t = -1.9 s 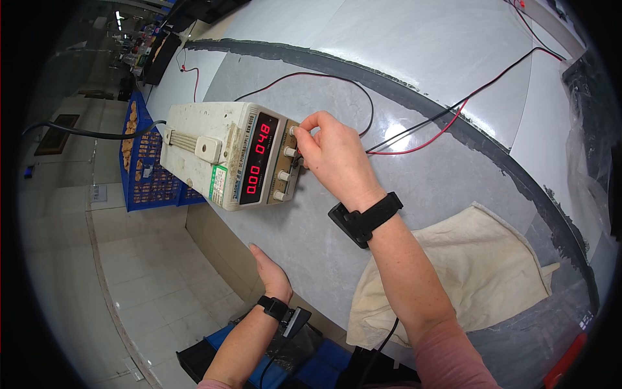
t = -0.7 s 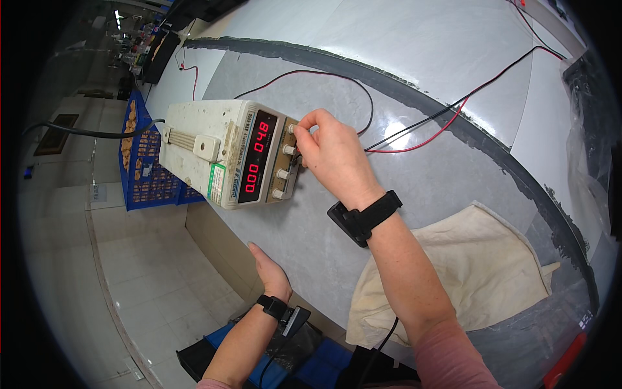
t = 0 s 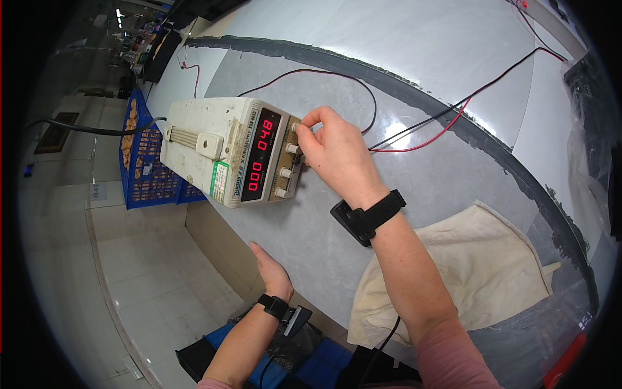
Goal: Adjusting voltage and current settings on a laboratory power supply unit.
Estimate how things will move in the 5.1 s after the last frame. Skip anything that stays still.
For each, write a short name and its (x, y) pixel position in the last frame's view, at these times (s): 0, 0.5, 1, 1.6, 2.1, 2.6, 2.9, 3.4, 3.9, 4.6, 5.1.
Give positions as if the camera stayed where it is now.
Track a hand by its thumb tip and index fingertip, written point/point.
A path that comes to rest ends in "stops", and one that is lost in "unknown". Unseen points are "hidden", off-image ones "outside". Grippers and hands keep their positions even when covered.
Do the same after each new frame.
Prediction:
right hand: (303, 128)/(310, 131) (303, 130)/(309, 131) (303, 129)/(310, 130) (321, 115)/(320, 119) (319, 114)/(314, 118) (313, 122)/(308, 126) (308, 127)/(310, 130) (304, 132)/(308, 134) (306, 132)/(310, 133) (309, 132)/(315, 135) (296, 154)/(305, 154)

